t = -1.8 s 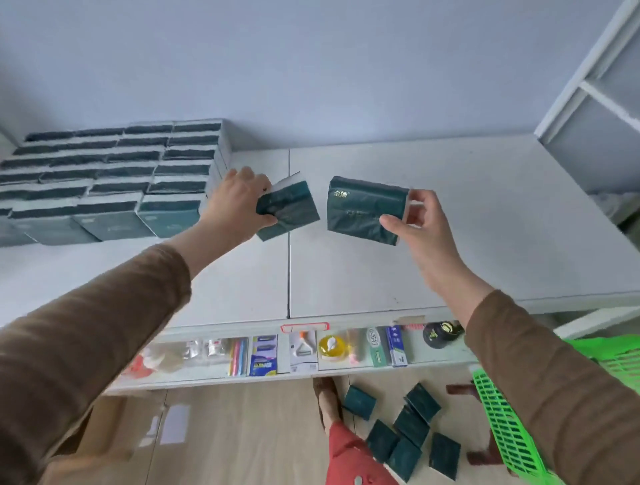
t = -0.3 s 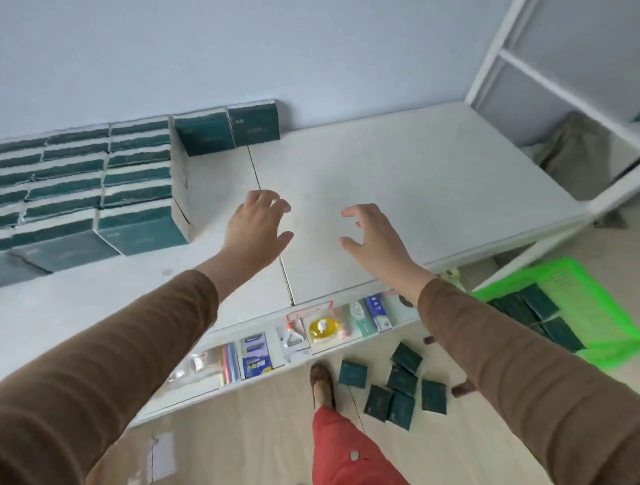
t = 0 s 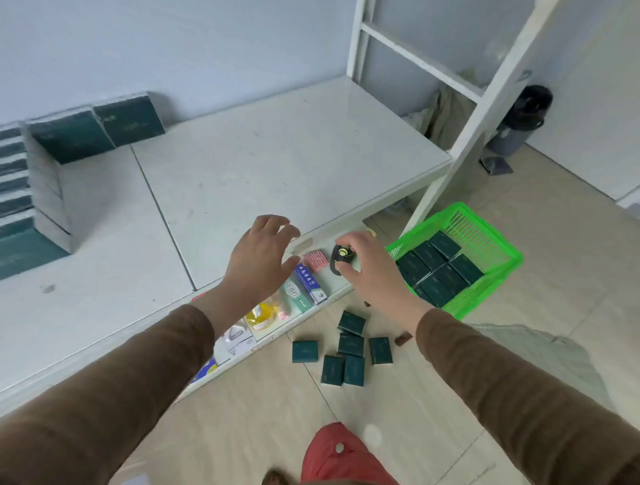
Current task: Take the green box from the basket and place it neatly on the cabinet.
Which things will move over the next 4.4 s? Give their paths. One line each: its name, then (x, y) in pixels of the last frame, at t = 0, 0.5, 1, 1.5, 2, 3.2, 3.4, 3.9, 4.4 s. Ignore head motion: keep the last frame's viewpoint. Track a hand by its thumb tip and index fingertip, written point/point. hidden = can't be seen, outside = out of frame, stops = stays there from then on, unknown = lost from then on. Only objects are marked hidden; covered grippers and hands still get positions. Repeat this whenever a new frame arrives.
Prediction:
green box: hidden (408, 279) (408, 279) (410, 284) (428, 221) (77, 140) (78, 140) (66, 131) (66, 131)
green box: hidden (419, 302) (419, 302) (417, 303) (463, 230) (132, 127) (131, 128) (128, 121) (128, 121)
left hand: (296, 257)/(296, 235) (428, 270)/(429, 256) (403, 272)/(408, 270) (401, 275)/(404, 274) (426, 233)/(413, 217) (76, 153)/(58, 124) (78, 155)/(60, 130) (236, 162)/(230, 144) (446, 237)/(445, 224)
right hand: (341, 264)/(339, 245) (460, 284)/(461, 275) (429, 307)/(431, 301) (425, 313)/(429, 305) (470, 238)/(465, 220) (149, 130)/(153, 113) (150, 131)/(158, 106) (269, 156)/(266, 142) (465, 248)/(462, 237)

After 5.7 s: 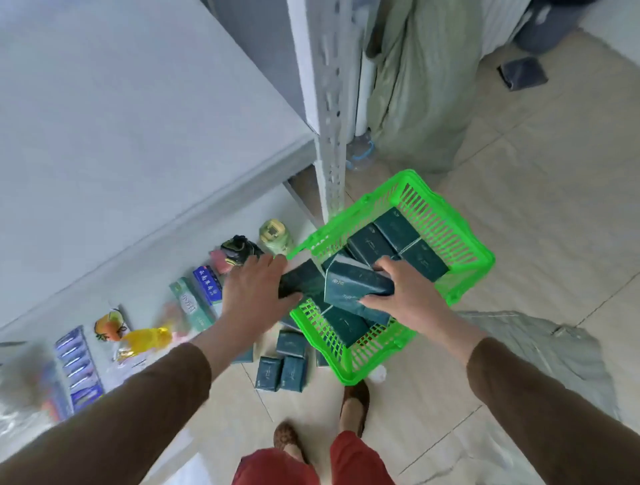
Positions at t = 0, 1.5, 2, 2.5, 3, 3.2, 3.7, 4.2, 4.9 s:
green box: (301, 279) outside outside stops
green box: (358, 289) outside outside stops
green box: (370, 244) (370, 244) (370, 244) (370, 244) (370, 244) (370, 244) (358, 261) outside outside
green box: (399, 274) (399, 274) (399, 274) (399, 274) (399, 274) (399, 274) (384, 275) (49, 263) outside
left hand: (302, 296)/(281, 271) outside outside (222, 313)/(226, 277) (356, 255)/(370, 239) (363, 246)/(380, 235) (351, 275)/(346, 253) outside outside
right hand: (361, 301)/(373, 279) outside outside (284, 286)/(279, 268) (403, 283)/(412, 271) (401, 283)/(405, 270) (390, 290)/(402, 276) (88, 272)/(77, 187) outside

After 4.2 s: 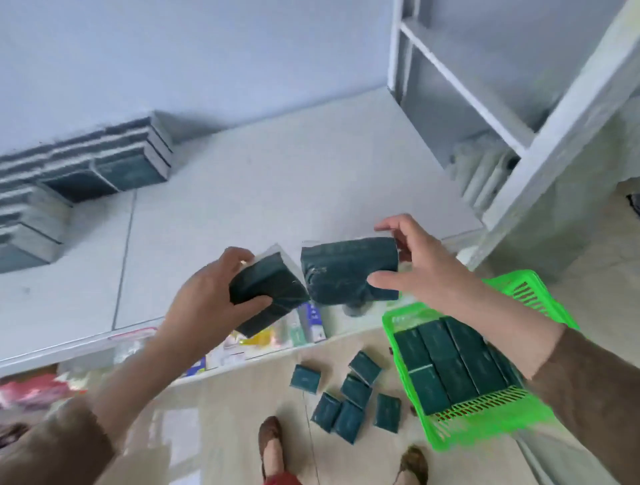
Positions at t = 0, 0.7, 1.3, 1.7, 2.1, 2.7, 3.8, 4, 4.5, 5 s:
green box: (268, 291) (82, 196) (81, 191) (70, 189) stops
green box: (350, 270) (112, 186) (119, 177) stops
green box: (495, 317) (495, 317) (495, 317) (495, 317) (495, 317) (495, 317) (197, 280) (84, 240) (62, 208) (20, 204)
green box: (519, 355) (519, 355) (519, 355) (519, 355) (519, 355) (519, 355) (276, 251) (149, 221) (108, 202) (109, 194)
left hand: (267, 302)/(253, 266) (65, 203)/(60, 180) (75, 201)/(63, 180) (232, 246)/(237, 225) (447, 344)/(453, 325) (494, 318)/(516, 309) (202, 285)/(191, 258) (94, 246)/(85, 217) (65, 218)/(54, 195) (88, 227)/(76, 199)
right hand: (368, 281)/(375, 234) (121, 188)/(131, 171) (138, 194)/(152, 173) (270, 251)/(272, 231) (489, 350)/(493, 335) (532, 365)/(536, 355) (288, 258)/(304, 213) (156, 225)/(177, 192) (119, 204)/(131, 186) (138, 213)/(154, 180)

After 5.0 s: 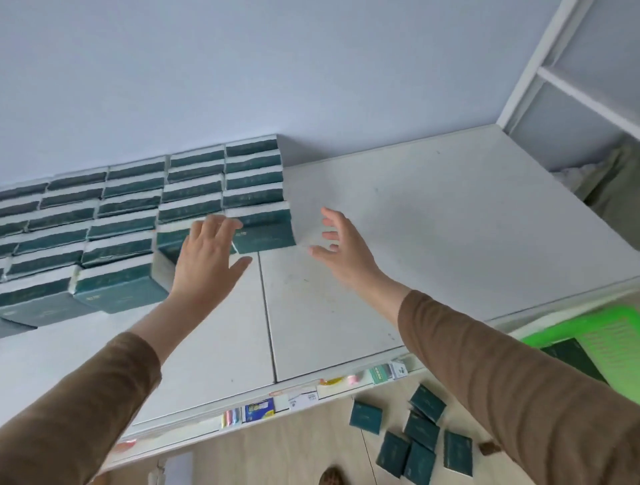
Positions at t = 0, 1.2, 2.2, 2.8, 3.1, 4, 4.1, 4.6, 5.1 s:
green box: (518, 394) (518, 394) (607, 383) (242, 269) (204, 260) (255, 281) stops
green box: (538, 430) (538, 430) outside (315, 272) (264, 253) stops
left hand: (247, 260)/(236, 228) (511, 389)/(519, 386) (598, 386)/(575, 349) (229, 287)/(227, 253) (197, 274)/(194, 244) (463, 326)/(467, 291) (530, 360)/(536, 327) (583, 404)/(580, 383) (527, 378)/(535, 371)
right hand: (310, 247)/(322, 211) (539, 438)/(542, 429) outside (338, 280)/(332, 253) (285, 258)/(277, 235) (516, 327)/(510, 305) (578, 360)/(573, 340) (631, 440)/(625, 426) (561, 425)/(561, 415)

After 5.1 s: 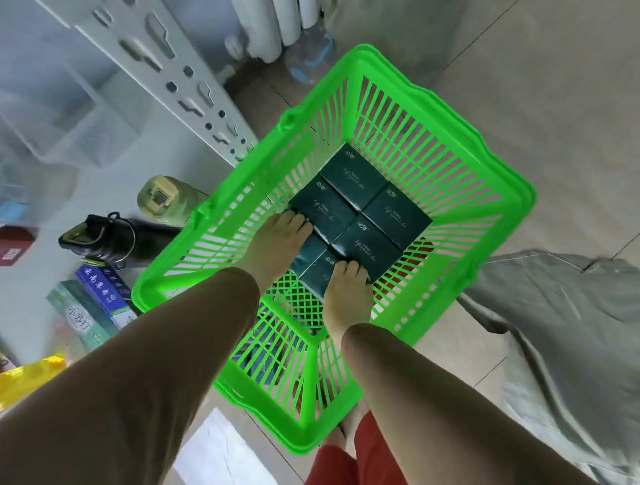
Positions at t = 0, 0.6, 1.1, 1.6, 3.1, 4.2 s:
green box: (305, 252) (253, 282) hidden hidden hidden hidden
green box: (326, 275) (316, 290) hidden hidden hidden hidden
green box: (323, 208) (323, 208) (323, 208) (323, 208) (323, 208) (306, 244)
green box: (366, 247) (366, 247) (366, 247) hidden hidden (342, 261)
left hand: (289, 245)/(304, 226) (256, 302)/(228, 271) unknown
right hand: (339, 286)/(344, 270) (325, 317)/(343, 268) unknown

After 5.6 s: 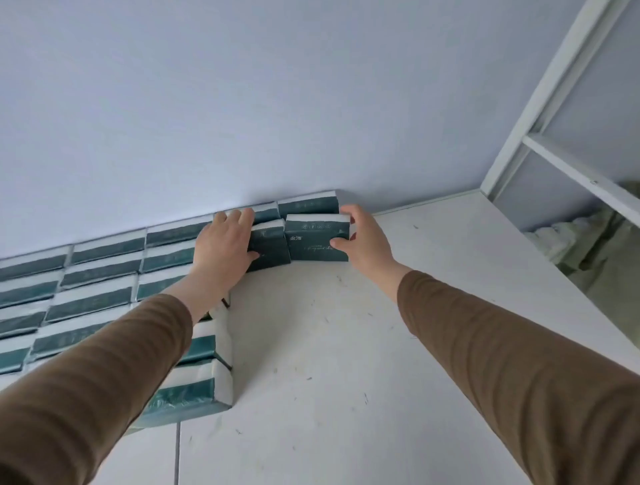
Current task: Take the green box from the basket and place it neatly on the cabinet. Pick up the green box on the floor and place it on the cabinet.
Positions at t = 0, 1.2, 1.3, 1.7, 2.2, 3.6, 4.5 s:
green box: (580, 451) (580, 451) (580, 451) (584, 469) outside (267, 268) hidden
green box: outside outside outside outside outside (322, 258) hidden
left hand: (257, 255)/(247, 226) outside outside/(635, 470) (574, 456)/(590, 443) outside (263, 278)/(252, 248) outside
right hand: (332, 241)/(340, 213) outside outside outside outside (342, 259)/(344, 227) outside

